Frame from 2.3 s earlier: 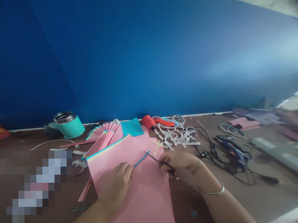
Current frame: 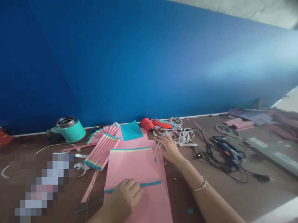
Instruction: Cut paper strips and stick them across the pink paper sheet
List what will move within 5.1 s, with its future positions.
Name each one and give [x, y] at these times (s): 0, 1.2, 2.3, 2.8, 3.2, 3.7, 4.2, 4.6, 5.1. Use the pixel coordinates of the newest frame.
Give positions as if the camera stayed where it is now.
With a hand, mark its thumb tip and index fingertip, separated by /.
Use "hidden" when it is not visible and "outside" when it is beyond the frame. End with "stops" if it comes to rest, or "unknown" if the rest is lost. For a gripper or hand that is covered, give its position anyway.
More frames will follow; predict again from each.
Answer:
blue paper strip: [141, 185] [124, 194] stops
yellow paper strip: [156, 149] [125, 163] [124, 188] stops
left hand: [136, 194]/[140, 195] [114, 162]/[118, 160] [110, 185]/[109, 188] [113, 188]/[109, 192] [116, 186]/[111, 192] [114, 191]/[111, 193] [114, 186]/[111, 191] [114, 190]/[110, 194] [113, 191]/[110, 195]
right hand: [164, 146]/[155, 141] [135, 162]/[131, 162] [137, 183]/[131, 181] [135, 186]/[130, 184] [135, 187]/[130, 183] [135, 187]/[130, 184] stops

